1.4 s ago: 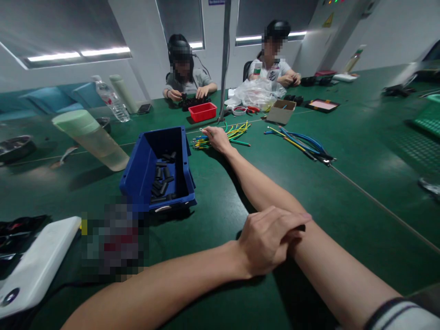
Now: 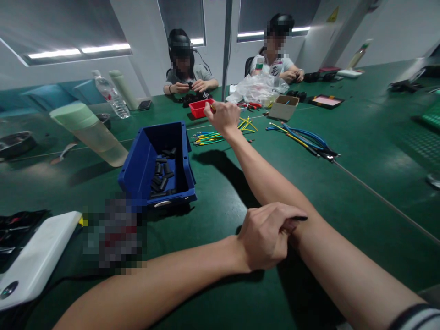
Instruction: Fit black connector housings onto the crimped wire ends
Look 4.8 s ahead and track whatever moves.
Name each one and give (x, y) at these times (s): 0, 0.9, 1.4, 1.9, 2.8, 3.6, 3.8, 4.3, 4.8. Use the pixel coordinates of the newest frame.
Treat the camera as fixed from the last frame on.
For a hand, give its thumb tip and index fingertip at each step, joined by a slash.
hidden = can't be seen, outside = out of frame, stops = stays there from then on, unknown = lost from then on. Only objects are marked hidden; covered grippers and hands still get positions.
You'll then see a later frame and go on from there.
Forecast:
green-yellow crimped wire: (234, 108) (242, 140) (256, 158) (285, 187) (296, 195) (302, 195) (300, 194) (295, 194) (292, 191)
black connector housing: (299, 218) (259, 185) (231, 171) (227, 179) (236, 182) (240, 185) (239, 184) (239, 186) (240, 189)
left hand: (288, 225)/(307, 218) (260, 188)/(266, 184) (232, 175)/(238, 172) (229, 183)/(230, 173) (238, 186)/(238, 179) (243, 189)/(243, 182) (242, 188)/(242, 182) (242, 189)/(243, 183) (242, 190)/(245, 186)
right hand: (206, 105)/(213, 114) (211, 131)/(213, 134) (221, 159)/(223, 159) (245, 186)/(242, 184) (257, 183)/(250, 184) (266, 178)/(264, 189) (264, 179)/(257, 186) (256, 188)/(253, 191) (254, 194)/(252, 194)

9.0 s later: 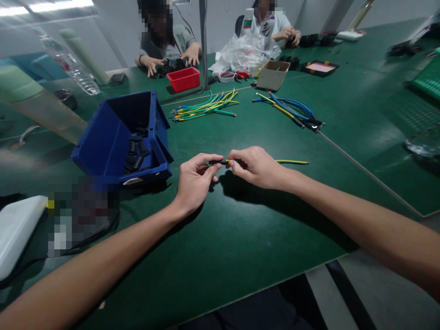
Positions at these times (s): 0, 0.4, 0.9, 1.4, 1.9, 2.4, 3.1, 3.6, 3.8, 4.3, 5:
green-yellow crimped wire: (267, 161) (265, 162) (265, 162) (266, 163) (267, 165) (264, 168) (261, 168) (261, 166) (262, 165) (256, 156) (246, 145)
left hand: (222, 165)/(223, 159) (223, 165)/(222, 158) (221, 165)/(222, 158) (222, 166)/(223, 160) (224, 169)/(226, 162) (224, 172)/(228, 164) (212, 168)/(216, 164) (214, 169)/(218, 168) (213, 167)/(216, 165) (216, 168)/(214, 161) (211, 164)/(211, 161)
right hand: (230, 165)/(229, 170) (228, 165)/(226, 168) (227, 163)/(226, 168) (226, 164)/(226, 171) (225, 169)/(222, 166) (220, 166)/(222, 170) (220, 168)/(217, 168) (220, 169)/(219, 168) (220, 166)/(219, 166) (218, 162)/(215, 161) (221, 161)/(213, 153)

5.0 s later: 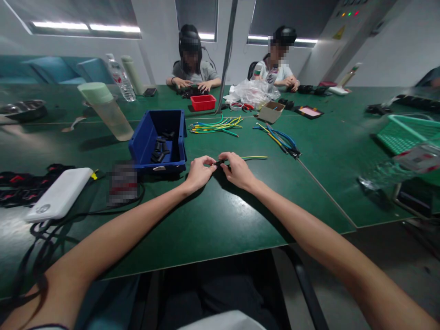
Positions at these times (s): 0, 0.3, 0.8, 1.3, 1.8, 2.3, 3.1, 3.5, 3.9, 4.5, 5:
green-yellow crimped wire: (242, 158) (234, 150) (249, 145) (257, 139) (264, 135) (255, 134) (246, 136) (245, 135) (247, 132) (246, 132) (243, 133)
black connector housing: (219, 162) (214, 160) (224, 168) (225, 167) stops
left hand: (216, 167)/(216, 165) (214, 163)/(213, 161) (221, 172)/(221, 169) (222, 170)/(223, 175) (222, 168)/(218, 179) (222, 168)/(220, 179) stops
right hand: (223, 165)/(219, 159) (225, 164)/(226, 164) (225, 163)/(231, 156) (226, 162)/(233, 155) (225, 160)/(230, 153) (225, 159)/(228, 146) (226, 159)/(227, 153) stops

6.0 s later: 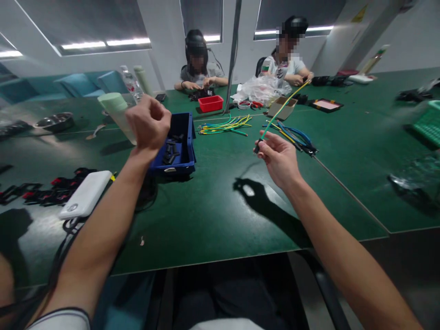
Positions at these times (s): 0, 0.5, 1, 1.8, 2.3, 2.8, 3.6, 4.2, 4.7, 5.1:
green-yellow crimped wire: (279, 110) (278, 119) (284, 126) (285, 124) (284, 131) stops
black connector housing: (258, 147) (261, 150) (274, 155) (299, 146) stops
green-yellow crimped wire: hidden hidden hidden hidden hidden hidden hidden hidden (226, 125) (226, 84)
left hand: (166, 107)/(163, 111) (181, 153)/(179, 151) (183, 148)/(186, 145) (184, 150)/(185, 147) (184, 149)/(184, 145) (180, 148)/(182, 146) (182, 147)/(184, 145) stops
right hand: (260, 143)/(261, 132) (259, 147)/(261, 140) (272, 155)/(273, 147) (295, 149)/(294, 143) (303, 145)/(300, 140) (242, 140)/(242, 137) (206, 129)/(208, 125) (209, 126)/(206, 123) (209, 122)/(207, 122) (226, 84)/(221, 87)

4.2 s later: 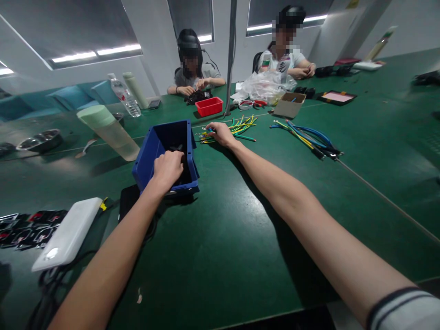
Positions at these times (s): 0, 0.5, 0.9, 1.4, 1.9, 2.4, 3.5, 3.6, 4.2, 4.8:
green-yellow crimped wire: hidden (228, 131) (226, 86) (244, 118) (237, 139) (273, 182) (283, 178) (282, 178) (306, 180) (309, 181)
left hand: (180, 163)/(182, 160) (180, 163)/(181, 161) (183, 163)/(182, 161) (184, 159)/(180, 157) (180, 167)/(182, 162) (178, 165)/(179, 161) (240, 194)/(236, 191) (239, 195)/(237, 191) (242, 198)/(239, 194) (244, 200)/(244, 198)
right hand: (209, 134)/(205, 130) (209, 129)/(207, 130) (226, 86)/(220, 90) (213, 129)/(218, 129) (213, 147)/(213, 145) (235, 203)/(242, 198) (248, 194)/(251, 198) (247, 192)/(248, 194) (247, 193)/(247, 195) (250, 197)/(251, 199)

